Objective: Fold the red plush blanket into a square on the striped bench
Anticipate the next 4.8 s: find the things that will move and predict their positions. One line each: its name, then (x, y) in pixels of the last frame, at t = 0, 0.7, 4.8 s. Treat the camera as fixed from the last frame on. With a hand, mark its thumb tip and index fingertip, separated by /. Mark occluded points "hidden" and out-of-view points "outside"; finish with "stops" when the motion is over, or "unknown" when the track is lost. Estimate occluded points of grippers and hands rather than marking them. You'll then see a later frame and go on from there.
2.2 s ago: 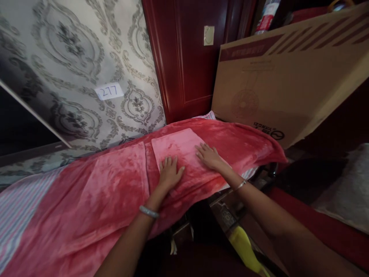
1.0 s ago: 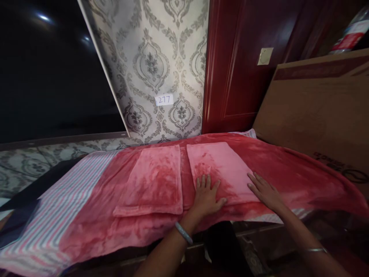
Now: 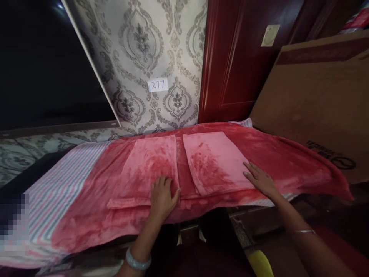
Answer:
pinkish-red plush blanket: (181, 169) (180, 168) (193, 170)
left hand: (176, 186)/(172, 179) (169, 178)/(172, 177) (177, 185)/(178, 184)
right hand: (244, 172)/(243, 163) (244, 172)/(243, 163) (216, 147)/(212, 141)

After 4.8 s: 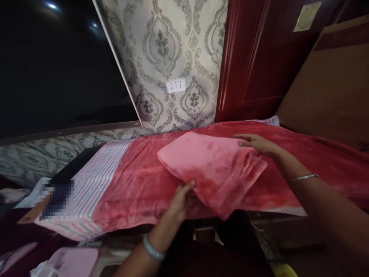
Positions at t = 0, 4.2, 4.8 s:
pinkish-red plush blanket: (210, 168) (189, 165) (192, 167)
left hand: (195, 181)/(196, 181) (158, 159)/(156, 159) (154, 169)/(154, 171)
right hand: (236, 145)/(231, 139) (224, 153)/(226, 140) (228, 160)/(225, 152)

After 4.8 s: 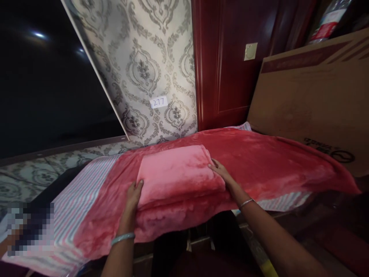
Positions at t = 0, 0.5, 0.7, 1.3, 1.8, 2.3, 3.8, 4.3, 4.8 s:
pinkish-red plush blanket: (178, 175) (177, 176) (176, 176) (177, 175) (169, 178) (168, 176) stops
left hand: (142, 181)/(142, 183) (141, 181)/(142, 182) (142, 181)/(142, 182) (174, 162)/(172, 153) (201, 158)/(209, 155) (201, 160)/(207, 159) (197, 153)/(198, 152) (197, 153)/(197, 154) (199, 154)/(199, 155)
right hand: (208, 165)/(207, 158) (209, 165)/(207, 159) (208, 165)/(207, 158) (213, 160)/(208, 157) (212, 161)/(209, 157) (209, 156)/(207, 150) (198, 156)/(197, 147) (198, 157)/(193, 151) (198, 158)/(193, 152)

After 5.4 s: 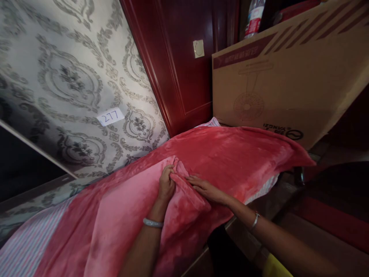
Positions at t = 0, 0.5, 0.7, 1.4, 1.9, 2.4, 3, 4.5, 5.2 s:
pinkish-red plush blanket: (141, 214) (140, 214) (141, 214) (146, 215) (153, 210) (156, 210) (158, 213) (152, 216) (156, 214)
left hand: (173, 173)/(175, 174) (172, 173)/(174, 174) (173, 174)/(175, 174) (184, 176)/(183, 166) (148, 184)/(144, 174) (127, 199)/(120, 194) (127, 200)/(121, 195) (186, 240)/(187, 216) (187, 240)/(187, 215)
right hand: (191, 187)/(183, 181) (196, 207)/(183, 187) (198, 210)/(184, 191) (214, 202)/(203, 199) (165, 177)/(166, 162) (166, 175)/(168, 165) (166, 176)/(170, 166) (159, 186)/(151, 179) (159, 181)/(154, 173)

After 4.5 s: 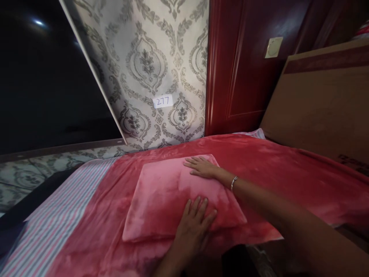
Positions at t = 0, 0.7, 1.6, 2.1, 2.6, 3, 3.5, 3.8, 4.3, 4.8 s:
left hand: (208, 231)/(216, 211) (209, 232)/(216, 211) (170, 222)/(173, 205) (169, 223)/(174, 206) (169, 223)/(173, 206) (167, 223)/(168, 204) (148, 225)/(150, 209) stops
right hand: (189, 173)/(183, 164) (190, 169)/(186, 161) (168, 199)/(158, 189) (173, 172)/(170, 164) (174, 172)/(171, 164) (166, 175)/(163, 166) (146, 204)/(136, 195) (146, 192)/(139, 182) (147, 179)/(145, 172) (147, 179)/(145, 172)

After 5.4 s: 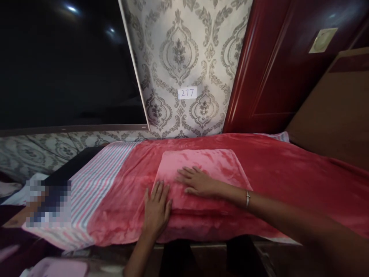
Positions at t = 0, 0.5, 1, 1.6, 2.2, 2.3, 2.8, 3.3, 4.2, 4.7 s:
left hand: (168, 199)/(170, 186) (184, 203)/(188, 189) (182, 204)/(187, 189) (189, 203)/(193, 188) (235, 220)/(238, 199) (234, 220)/(237, 200) (235, 219)/(239, 200) (192, 210)/(201, 193) (152, 204)/(160, 189) (154, 194)/(160, 183)
right hand: (182, 193)/(173, 179) (191, 174)/(184, 165) (196, 160)/(192, 153) (198, 162)/(195, 153) (214, 161)/(209, 154) (213, 159)/(208, 152) (214, 157)/(210, 151) (259, 189)/(252, 176) (258, 209)/(253, 191) (259, 195)/(251, 183)

